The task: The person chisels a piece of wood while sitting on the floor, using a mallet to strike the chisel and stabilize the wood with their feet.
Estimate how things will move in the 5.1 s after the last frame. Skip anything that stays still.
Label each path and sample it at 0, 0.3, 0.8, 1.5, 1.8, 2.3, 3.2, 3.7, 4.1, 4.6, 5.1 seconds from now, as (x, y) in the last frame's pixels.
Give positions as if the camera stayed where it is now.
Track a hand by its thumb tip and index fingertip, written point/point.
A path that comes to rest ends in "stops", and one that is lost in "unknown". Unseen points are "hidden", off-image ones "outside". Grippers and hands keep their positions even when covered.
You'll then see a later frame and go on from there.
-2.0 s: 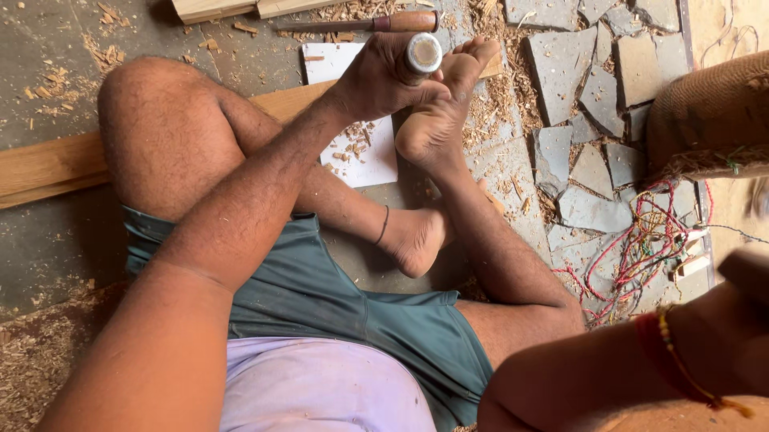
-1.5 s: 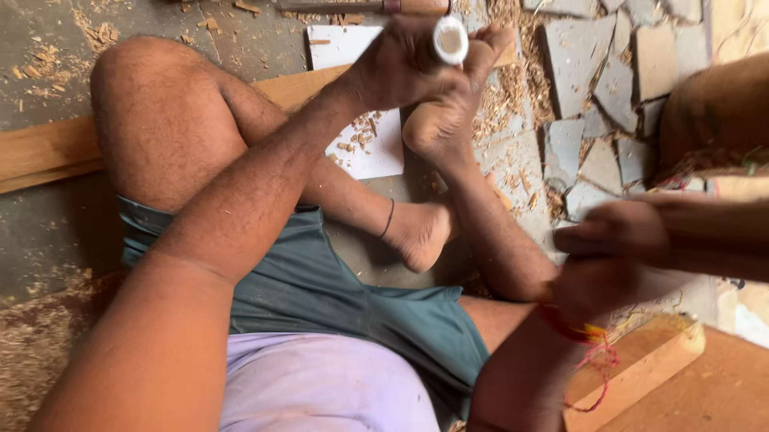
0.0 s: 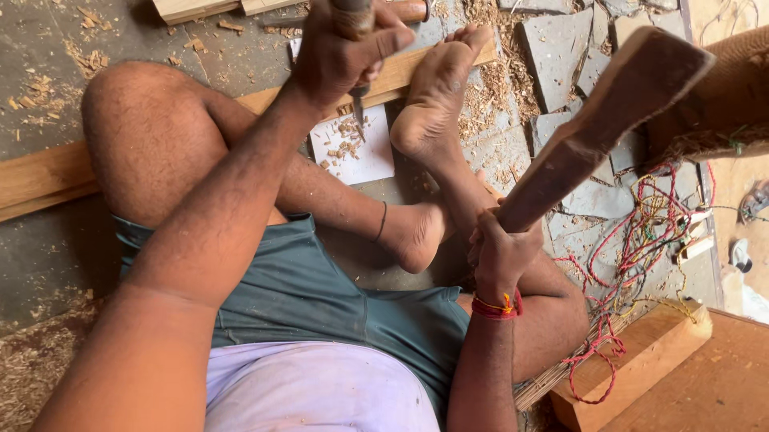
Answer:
chisel with metal-capped wooden handle: (356, 58) (399, 45) (403, 61) (380, 78) (385, 59) (358, 63) (375, 84) (389, 88) (394, 83) (360, 71) (375, 54)
wooden club mallet: (595, 130) (607, 143) (649, 202) (487, 87) (552, 156) (547, 162) (534, 166) (718, 210) (737, 183) (570, 122) (538, 182)
left hand: (402, 40)/(395, 40) (434, 85)/(423, 70) (431, 98)/(421, 77) (409, 114)/(409, 85) (413, 108)/(423, 61) (392, 74)/(381, 57) (411, 104)/(402, 93) (421, 109)/(415, 97) (425, 110)/(423, 89) (408, 103)/(403, 90) (407, 85)/(410, 52)
right hand: (485, 211)/(503, 203) (489, 210)/(509, 203) (542, 212)/(571, 199) (487, 180)/(510, 165) (472, 226)/(485, 221) (478, 224)/(488, 223) (474, 221)/(485, 223) (551, 175)/(565, 169) (594, 189)/(612, 190) (524, 197)/(548, 191) (458, 237)/(462, 245)

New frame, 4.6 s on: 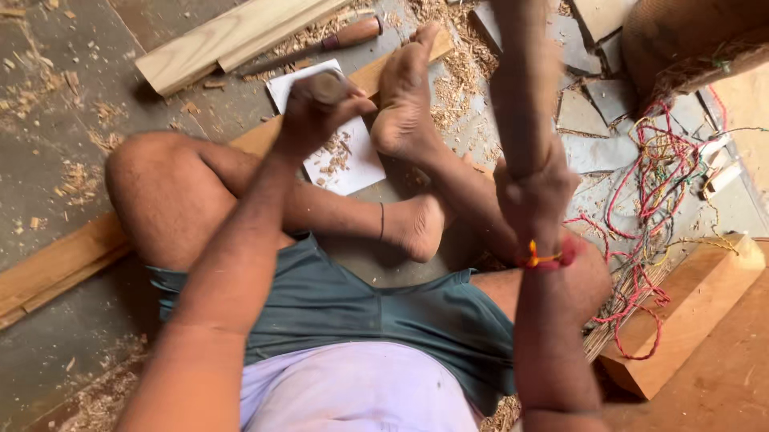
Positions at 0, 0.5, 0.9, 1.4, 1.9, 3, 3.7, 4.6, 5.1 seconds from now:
chisel with metal-capped wooden handle: (322, 96) (321, 81) (326, 90) (319, 92) (326, 94) (262, 72) (303, 99) (321, 109) (298, 85)
wooden club mallet: (525, 78) (522, 142) (638, 146) (451, 89) (522, 94) (485, 113) (460, 141) (467, 150) (459, 139)
long brown wooden plank: (255, 140) (255, 140) (255, 140) (255, 140) (255, 140) (255, 140) (255, 140) (255, 140) (365, 137)
left hand: (371, 109)/(364, 100) (357, 97)/(350, 69) (374, 107)/(361, 95) (368, 99)/(352, 89) (369, 112)/(357, 101) (273, 47)/(260, 34) (319, 119)/(307, 92) (345, 140)/(339, 120) (417, 221)/(411, 224)
right hand: (505, 160)/(525, 148) (461, 214)/(468, 221) (515, 188)/(532, 181) (480, 166)/(496, 153) (474, 142)/(491, 137) (455, 198)/(467, 195) (430, 180)/(454, 194) (445, 197)/(461, 195) (440, 185)/(453, 182)

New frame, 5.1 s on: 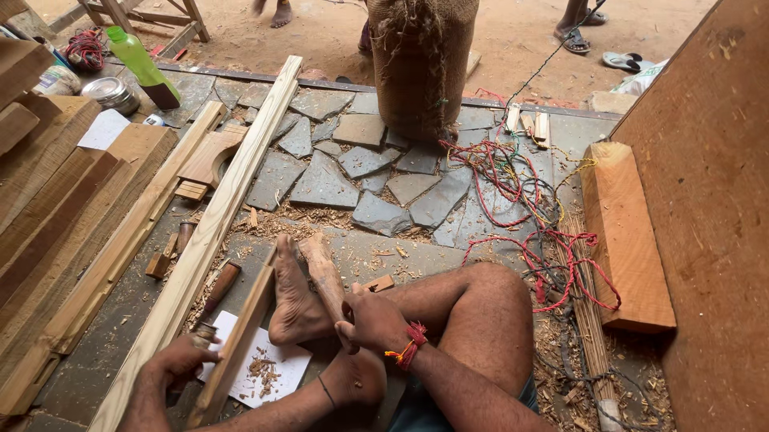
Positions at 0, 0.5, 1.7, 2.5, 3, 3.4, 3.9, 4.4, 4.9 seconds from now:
chisel with metal-capped wooden handle: (196, 348) (189, 316) (124, 334) (143, 328) (149, 327) (158, 321) (167, 331) (173, 336) (180, 339)
wooden club mallet: (327, 286) (333, 278) (354, 246) (353, 246) (350, 246) (343, 231) (265, 209) (178, 200) (216, 170)
long brown wooden plank: (228, 358) (207, 338) stops
left hand: (370, 359)/(368, 367) (374, 344)/(376, 349) (147, 303)/(145, 299) (165, 302)/(161, 298) (168, 298)/(164, 298) (181, 296)/(167, 301) (192, 302)/(156, 294) (197, 313)/(190, 316) (202, 319)/(200, 325)
right hand: (340, 328)/(352, 315) (338, 310)/(359, 294) (363, 263)/(363, 241) (360, 268)/(361, 236) (359, 267)/(359, 235) (357, 275)/(363, 229) (259, 257)/(265, 210) (192, 246)/(144, 235) (231, 250)/(210, 244)

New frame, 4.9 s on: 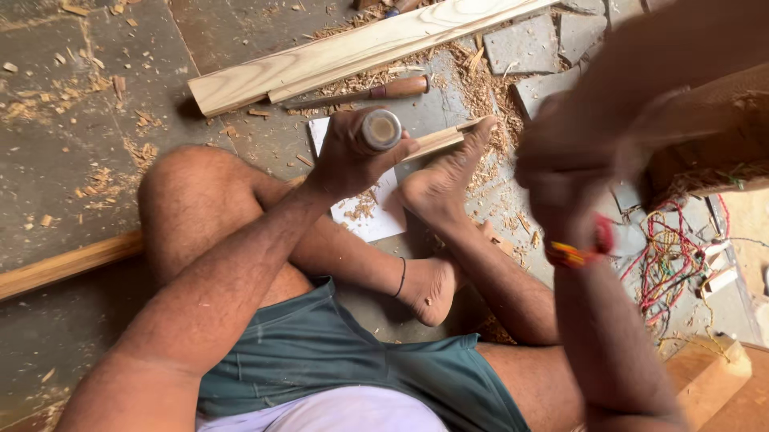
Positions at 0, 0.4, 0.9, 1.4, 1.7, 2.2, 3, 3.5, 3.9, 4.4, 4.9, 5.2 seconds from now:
chisel with metal-capped wooden handle: (373, 137) (365, 139) (346, 119) (347, 108) (346, 109) (357, 119) (383, 124) (337, 83) (352, 100) (372, 108) (363, 109) (354, 107)
wooden club mallet: (655, 78) (612, 53) (447, 88) (490, 144) (491, 143) (581, 96) (521, 91) (521, 193) (512, 201) (544, 187) stops
left hand: (409, 146)/(397, 145) (402, 149)/(390, 145) (383, 95)/(380, 94) (394, 104)/(382, 102) (393, 107)/(380, 105) (412, 129)/(393, 117) (425, 142)/(415, 130) (374, 68)/(369, 74) (398, 100)/(383, 97) (411, 110)/(402, 113) (409, 114)/(394, 115) (400, 108)/(385, 112)
right hand: (515, 134)/(525, 116) (508, 135)/(519, 114) (494, 160)/(513, 95) (458, 213)/(492, 173) (455, 211)/(486, 176) (503, 155)/(572, 102) (524, 150)/(551, 87) (491, 228)/(523, 200) (506, 217)/(530, 200) (480, 143)/(496, 118) (425, 74)/(427, 22) (412, 73)/(412, 28)

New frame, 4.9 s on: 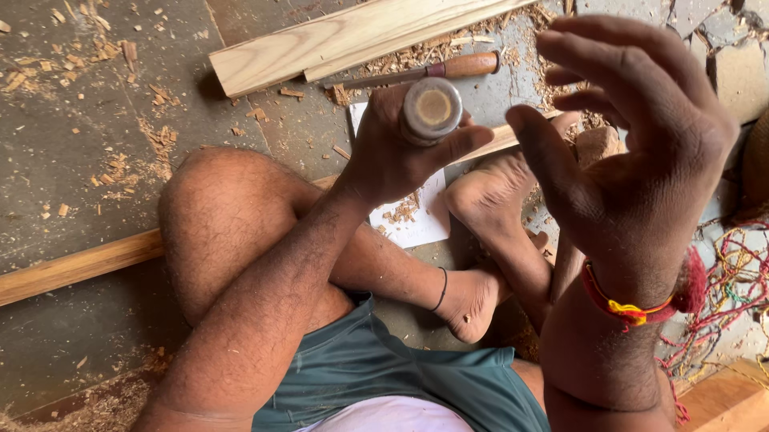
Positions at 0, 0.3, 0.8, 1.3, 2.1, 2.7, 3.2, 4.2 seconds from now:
chisel with metal-capped wooden handle: (423, 125) (412, 124) (415, 125) hidden hidden (474, 136) (486, 156) (505, 234)
long brown wooden plank: (324, 184) (324, 184) (324, 184) (324, 184) (324, 184) (324, 184) (431, 153) (391, 161)
left hand: (485, 142)/(462, 134) (474, 134)/(452, 133) (482, 137)/(465, 131) (449, 135)/(449, 108) (469, 128)/(463, 128) (501, 139)/(515, 123) (593, 236)/(588, 217) (525, 127)/(525, 101)
right hand: (527, 121)/(553, 56) (513, 132)/(531, 74) (431, 124)/(435, 74) (370, 114)/(383, 68) (422, 95)/(483, 143) (482, 200)/(489, 193) (476, 214)/(483, 196) (506, 245)/(515, 226)

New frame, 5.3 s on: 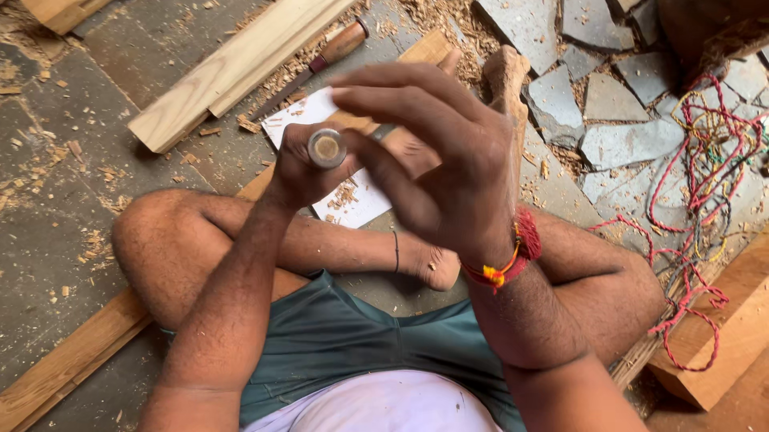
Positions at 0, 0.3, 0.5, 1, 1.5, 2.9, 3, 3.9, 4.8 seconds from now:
chisel with metal-capped wooden handle: (326, 151) (323, 149) (322, 148) (318, 144) (269, 100) (307, 141) (268, 114) hidden hidden
left hand: (364, 162)/(363, 146) (323, 128)/(335, 100) (317, 116)/(317, 83) (352, 145)/(351, 138) (251, 65)/(279, 77) (300, 101)/(296, 108) (254, 72)/(257, 82) (327, 125)/(303, 97) (345, 134)/(331, 121)
right hand: (343, 132)/(344, 96) (222, 139)/(246, 111) (235, 159)/(225, 100) (270, 183)/(269, 127) (298, 54)/(298, 30) unknown

